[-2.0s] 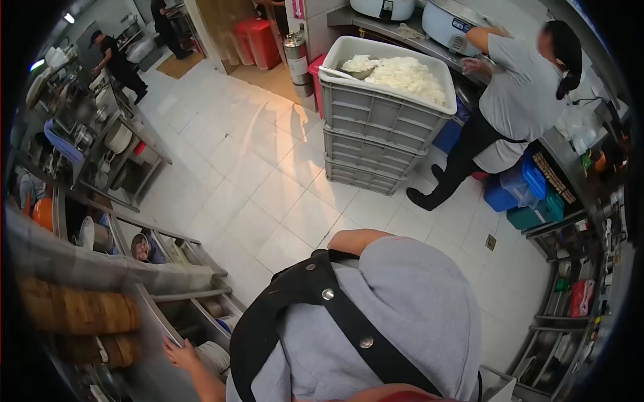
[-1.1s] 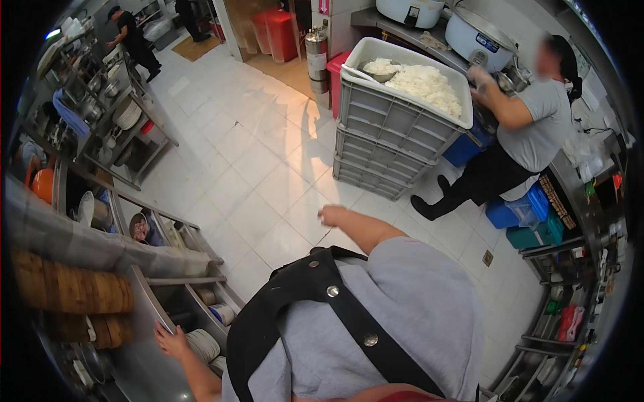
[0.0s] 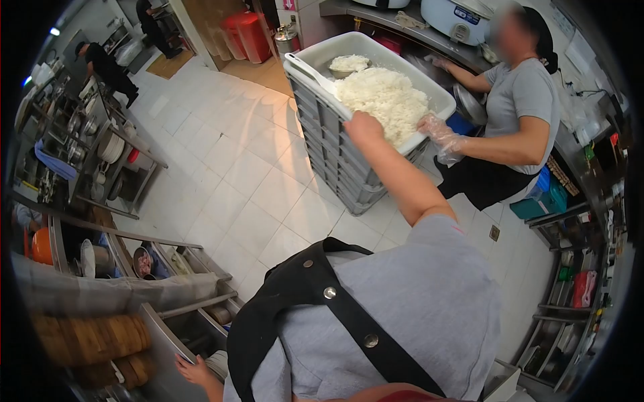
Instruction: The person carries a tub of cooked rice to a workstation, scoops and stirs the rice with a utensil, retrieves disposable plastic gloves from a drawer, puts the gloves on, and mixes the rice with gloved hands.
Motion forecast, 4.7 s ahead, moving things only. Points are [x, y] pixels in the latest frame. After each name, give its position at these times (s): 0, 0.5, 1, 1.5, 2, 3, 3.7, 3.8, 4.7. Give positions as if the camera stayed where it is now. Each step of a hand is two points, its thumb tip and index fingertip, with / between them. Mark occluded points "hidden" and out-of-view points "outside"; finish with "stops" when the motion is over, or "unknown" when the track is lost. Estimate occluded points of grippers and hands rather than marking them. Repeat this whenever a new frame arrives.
white tub of cooked rice: [370, 92] [373, 104] [372, 106] [369, 107] [373, 112] [349, 149] [310, 161] [289, 163] [206, 196]
stack of gray crates: [340, 163] [355, 192] [352, 197] [356, 201] [356, 206] [339, 231] [339, 241] [326, 242] [275, 245]
left hand: [197, 359]/[174, 354] [195, 359]/[174, 354] [197, 359]/[175, 355] [194, 355]/[176, 349] [265, 252]/[263, 242] [287, 202]/[283, 186] [299, 237]/[280, 225] [279, 244]/[260, 232] [198, 278]/[184, 275]
right hand: [346, 122]/[358, 121] [322, 130]/[332, 128] [328, 145]/[335, 137] [381, 178]/[377, 164] [362, 185]/[361, 174] [415, 174]/[418, 164] [377, 142]/[371, 135] [358, 142]/[353, 134] [260, 157]/[255, 147]

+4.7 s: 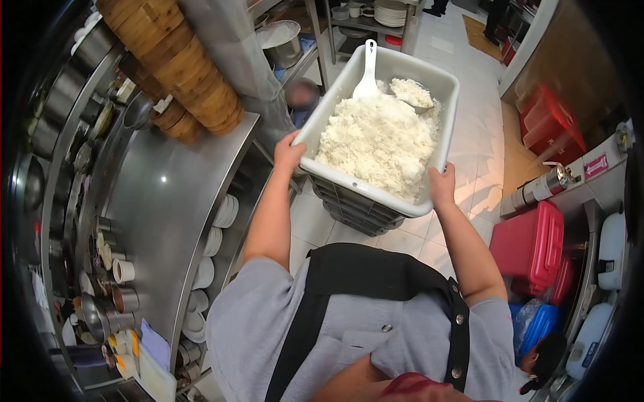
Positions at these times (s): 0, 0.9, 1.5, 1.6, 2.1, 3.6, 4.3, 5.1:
white tub of cooked rice: [378, 131] [360, 103] [362, 107] [361, 108] [356, 113] [360, 105] stops
stack of gray crates: [354, 208] [339, 175] [332, 162] [335, 162] hidden hidden hidden hidden
white rice paddle: [368, 73] [368, 73] [368, 73] [368, 73] [358, 57] [329, 76] [343, 88] [335, 80]
left hand: [302, 145]/[300, 131] [290, 110]/[260, 115] [293, 109]/[266, 109] [293, 110]/[267, 109] [297, 116]/[266, 125] [327, 98]/[293, 93] [309, 105]/[290, 93] [310, 107]/[303, 95]
right hand: [431, 169]/[439, 161] [392, 129]/[404, 126] [380, 107]/[381, 83] [373, 82]/[367, 70] [364, 44]/[355, 44] [355, 70]/[346, 70] [375, 81]/[354, 80] [371, 69]/[351, 68]

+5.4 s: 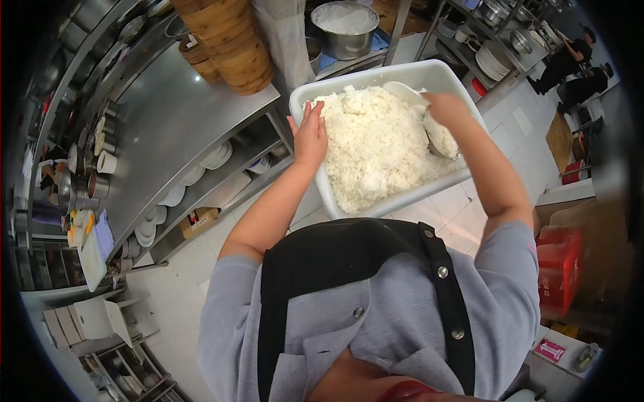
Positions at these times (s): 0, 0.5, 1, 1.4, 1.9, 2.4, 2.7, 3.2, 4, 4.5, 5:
white rice paddle: [409, 94] [362, 112] [418, 96] [414, 126] [382, 166] [440, 153] [433, 143] [412, 157] [413, 110] [374, 123] [412, 154]
right hand: [435, 104]/[425, 91] [394, 149]/[386, 123] [438, 123]/[434, 102] [429, 151]/[429, 141] [402, 205]/[399, 169] [460, 193]/[461, 163] [441, 177]/[452, 156] [423, 202]/[430, 177] [413, 138]/[421, 119] [388, 160]/[391, 139] [428, 169]/[423, 166]

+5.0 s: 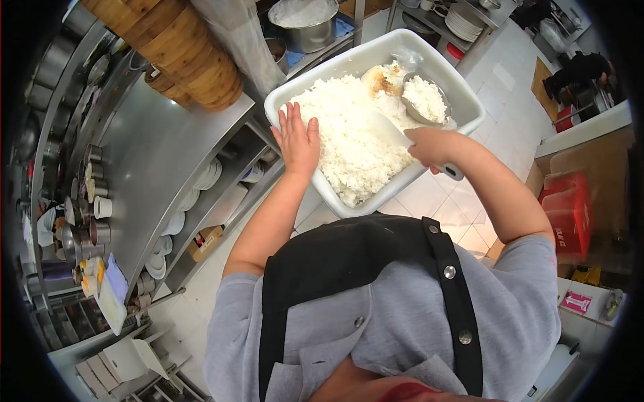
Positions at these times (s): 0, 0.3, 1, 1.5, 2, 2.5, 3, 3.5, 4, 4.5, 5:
white rice paddle: [397, 136] [393, 127] [375, 97] [383, 83] [363, 79] [376, 73] [372, 66] [372, 69] [370, 69] [372, 83] [372, 77]
metal bowl of rice: [425, 99] [425, 99] [425, 99] [425, 99] [425, 99] [425, 101] [429, 99] [426, 98] [303, 102] [292, 100] [312, 93]
right hand: [418, 147]/[413, 145] [424, 137]/[410, 131] [393, 88]/[375, 93] [405, 78]/[385, 72] [346, 81]/[345, 80] [358, 73]/[366, 72] [366, 47]/[362, 51] [367, 56]/[364, 59] [363, 52]/[361, 55] [361, 78]/[362, 79] [354, 75]/[363, 77]

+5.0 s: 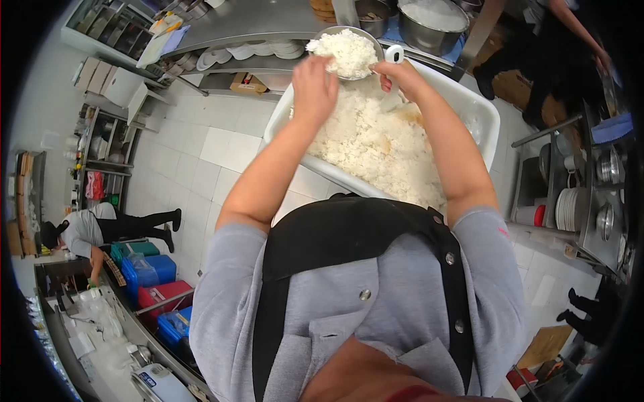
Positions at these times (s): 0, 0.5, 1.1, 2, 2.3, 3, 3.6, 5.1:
white rice paddle: [392, 85] [400, 111] [394, 102] [423, 114] [419, 137] [417, 113] [410, 104] [420, 100]
left hand: [334, 76]/[331, 57] [319, 122]/[315, 105] [312, 120]/[310, 106] [313, 123]/[319, 117] [321, 107]/[316, 92] [314, 65]/[315, 68] stops
right hand: [375, 66]/[386, 78] [392, 105]/[402, 108] [405, 81]/[413, 88] [453, 120]/[455, 106] [445, 177]/[442, 156] [433, 139]/[426, 124] [424, 125]/[420, 108] [445, 128]/[439, 109]

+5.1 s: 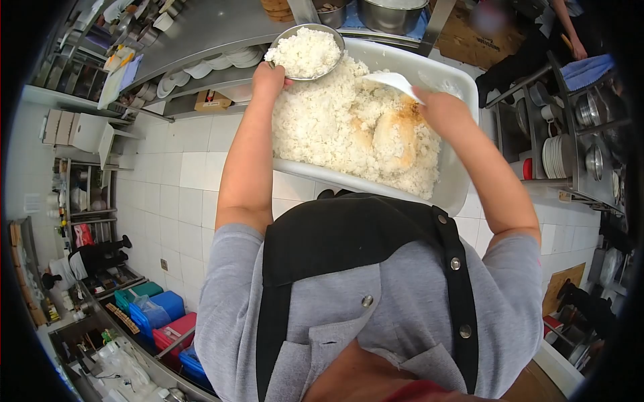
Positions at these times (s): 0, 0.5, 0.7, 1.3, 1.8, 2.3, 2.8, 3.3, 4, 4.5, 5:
white rice paddle: [395, 82] [389, 99] [377, 79] [384, 98] [393, 122] [398, 102] [383, 81] [379, 95] [360, 118] [357, 122] [338, 107]
right hand: [426, 105]/[417, 87] [423, 105]/[408, 99] [422, 88]/[399, 77] [407, 104]/[405, 101] [437, 131]/[416, 119] [427, 111]/[419, 98] [402, 96]/[400, 84] [408, 108]/[399, 96] [398, 120]/[376, 112] [399, 122]/[375, 111] [323, 109]/[336, 107]

